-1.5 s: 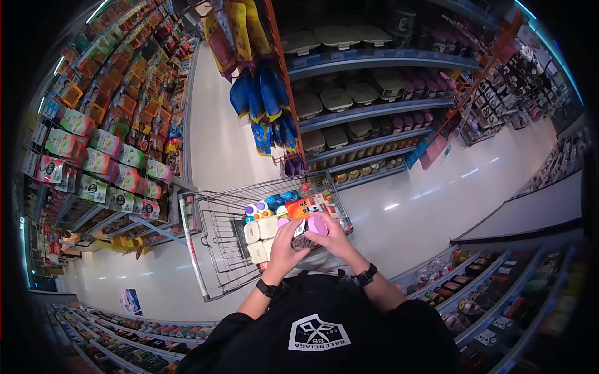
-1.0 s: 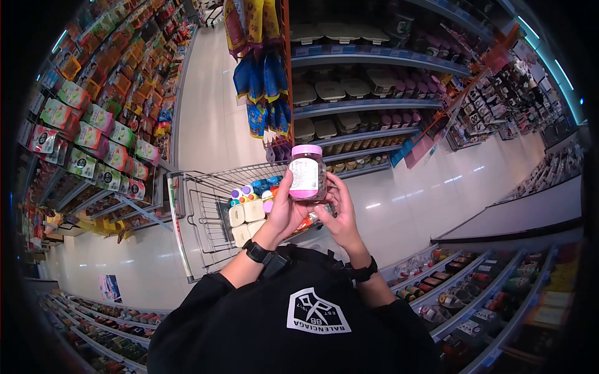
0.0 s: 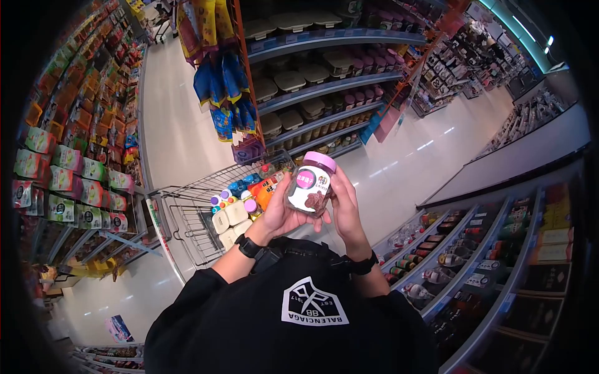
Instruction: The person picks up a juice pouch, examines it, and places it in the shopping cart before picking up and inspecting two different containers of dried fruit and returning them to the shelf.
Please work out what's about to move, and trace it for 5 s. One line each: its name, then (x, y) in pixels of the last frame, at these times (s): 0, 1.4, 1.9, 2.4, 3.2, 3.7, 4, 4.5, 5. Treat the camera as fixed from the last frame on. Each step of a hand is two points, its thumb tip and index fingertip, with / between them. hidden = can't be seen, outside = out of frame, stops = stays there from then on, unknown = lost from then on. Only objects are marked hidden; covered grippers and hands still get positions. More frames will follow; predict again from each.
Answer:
pink-lidded dried fruit jar: (311, 184) (421, 180) (435, 145) (421, 92) (395, 21) (368, 18) stops
left hand: (284, 171)/(326, 185) (428, 187)/(427, 166) (434, 148)/(444, 131) (425, 88)/(416, 79) (415, 60)/(405, 47) (415, 105)/(408, 99) (419, 132)/(408, 128) (406, 156)/(389, 149) (398, 178)/(383, 167)
right hand: (335, 176)/(322, 162) (433, 187)/(434, 167) (443, 157)/(449, 135) (433, 88)/(429, 80) (403, 26)/(411, 10) (380, 21)/(383, 11) (396, 35)/(396, 25) (416, 109)/(411, 95) (417, 139)/(414, 124)

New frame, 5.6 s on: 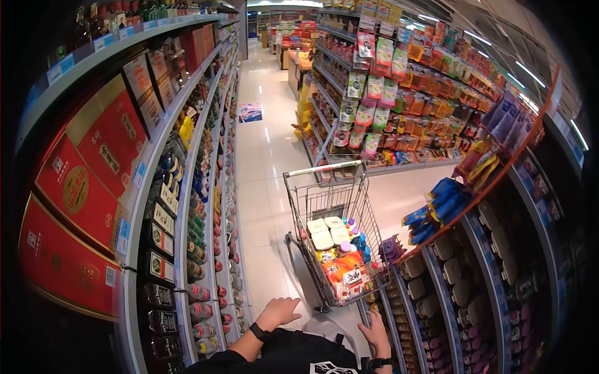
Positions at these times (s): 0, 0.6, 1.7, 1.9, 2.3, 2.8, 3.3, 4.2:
pink-lidded dried fruit jar: (345, 246) (345, 246) (345, 246) (345, 246) (347, 247) (355, 237) (348, 261) (368, 269)
left hand: (301, 316)/(297, 302) (314, 281)/(309, 269) (319, 228)/(321, 219) (326, 233)/(331, 224) (342, 245)/(353, 243) (351, 230)/(359, 223) (340, 249)/(360, 240) (362, 266)/(374, 258)
right hand: (360, 326)/(369, 312) (357, 286)/(361, 276) (340, 275)/(348, 277) (336, 280)/(344, 282) (321, 292)/(328, 298) (328, 284)/(336, 288) (353, 267)/(358, 266) (351, 275)/(382, 275)

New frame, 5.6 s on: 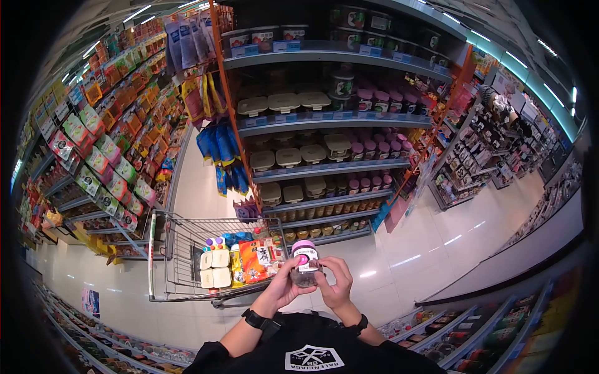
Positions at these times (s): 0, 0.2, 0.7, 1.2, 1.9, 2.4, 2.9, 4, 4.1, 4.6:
pink-lidded dried fruit jar: (304, 263) (328, 254) (384, 241) (372, 152) (374, 82) (367, 79) stops
left hand: (298, 259)/(311, 258) (339, 269)/(328, 239) (380, 255)/(388, 228) (370, 148)/(363, 146) (353, 133)/(348, 124) (340, 165)/(335, 161) (356, 206)/(349, 201) (279, 317)/(264, 316) (266, 329)/(251, 328) (218, 353)/(211, 353)
right hand: (314, 274)/(322, 261) (337, 271)/(348, 251) (401, 228)/(383, 223) (380, 150)/(379, 147) (365, 83)/(384, 70) (359, 84)/(375, 69) (368, 145)/(366, 138) (272, 267)/(268, 265) (256, 272)/(253, 270) (228, 274)/(230, 271)

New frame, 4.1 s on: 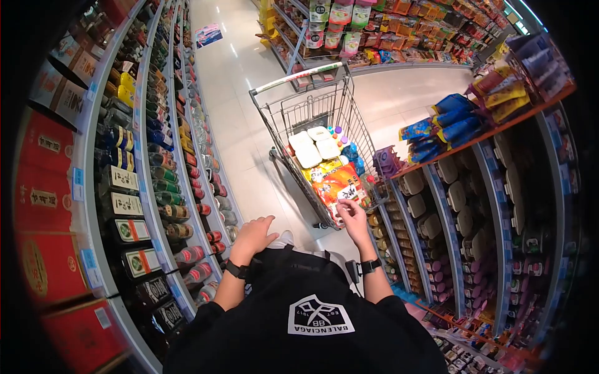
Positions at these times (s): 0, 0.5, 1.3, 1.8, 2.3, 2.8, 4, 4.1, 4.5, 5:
clear dried fruit box with cream lid: (308, 155) (308, 155) (308, 147) (316, 97) (276, 91) (311, 129) (365, 210) (371, 211) (383, 185) (399, 195)
left hand: (277, 236)/(272, 218) (227, 191)/(224, 182) (215, 121)/(216, 116) (263, 78)/(279, 66) (258, 82)/(283, 52) (290, 124)/(323, 93) (372, 187)/(374, 193) (377, 183)/(383, 191) (391, 153)/(388, 182) (401, 162)/(401, 190)
right hand: (340, 207)/(339, 202) (318, 166)/(321, 167) (309, 148)/(314, 154) (320, 99)/(323, 99) (300, 86)/(290, 73) (339, 141)/(324, 123) (361, 222)/(373, 223) (355, 214)/(378, 225) (364, 194)/(390, 191) (384, 203)/(416, 205)

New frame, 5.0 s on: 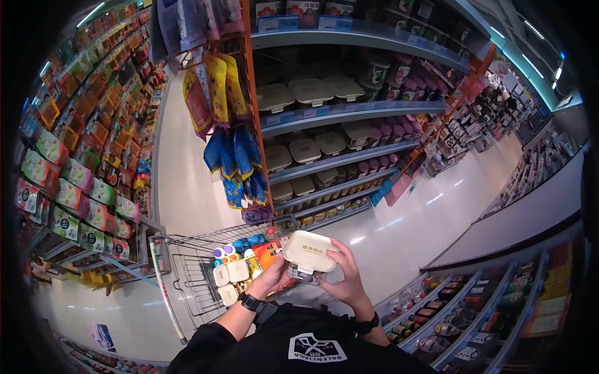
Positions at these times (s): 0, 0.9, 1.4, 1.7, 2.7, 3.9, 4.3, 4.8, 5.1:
clear dried fruit box with cream lid: (310, 255) (406, 229) (395, 212) (388, 195) (387, 180) (336, 140) stops
left hand: (278, 251)/(301, 242) (406, 238)/(386, 216) (397, 224)/(384, 225) (391, 208)/(375, 205) (387, 190)/(376, 169) (322, 145)/(320, 141) (332, 149)/(326, 150) (372, 248)/(358, 252) (379, 277)/(366, 284)
right hand: (319, 279)/(328, 253) (408, 242)/(412, 214) (402, 217)/(403, 210) (398, 195)/(394, 189) (388, 187)/(396, 161) (351, 141)/(345, 138) (368, 143)/(360, 141) (379, 187)/(371, 186) (379, 224)/(368, 224)

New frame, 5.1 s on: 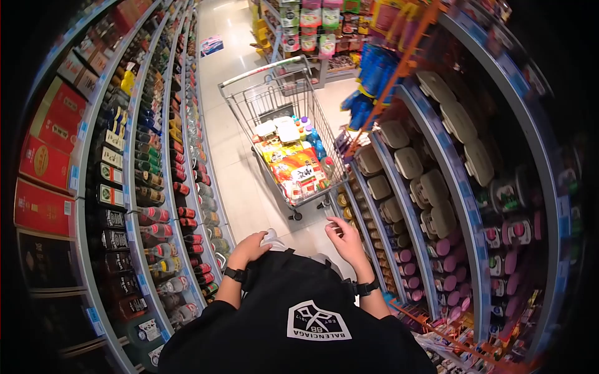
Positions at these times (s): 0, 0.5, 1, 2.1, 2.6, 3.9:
clear dried fruit box with cream lid: (288, 133) (288, 133) (288, 133) (284, 114) (251, 88) (241, 147)
left hand: (271, 246)/(266, 234) (204, 218)/(202, 210) (185, 189)/(185, 184) (188, 124)/(190, 124) (207, 96)/(212, 95) (249, 133)/(262, 137)
right hand: (329, 229)/(330, 219) (260, 201)/(262, 194) (265, 162)/(270, 159) (283, 113)/(291, 121) (251, 92)/(249, 83) (234, 154)/(257, 159)

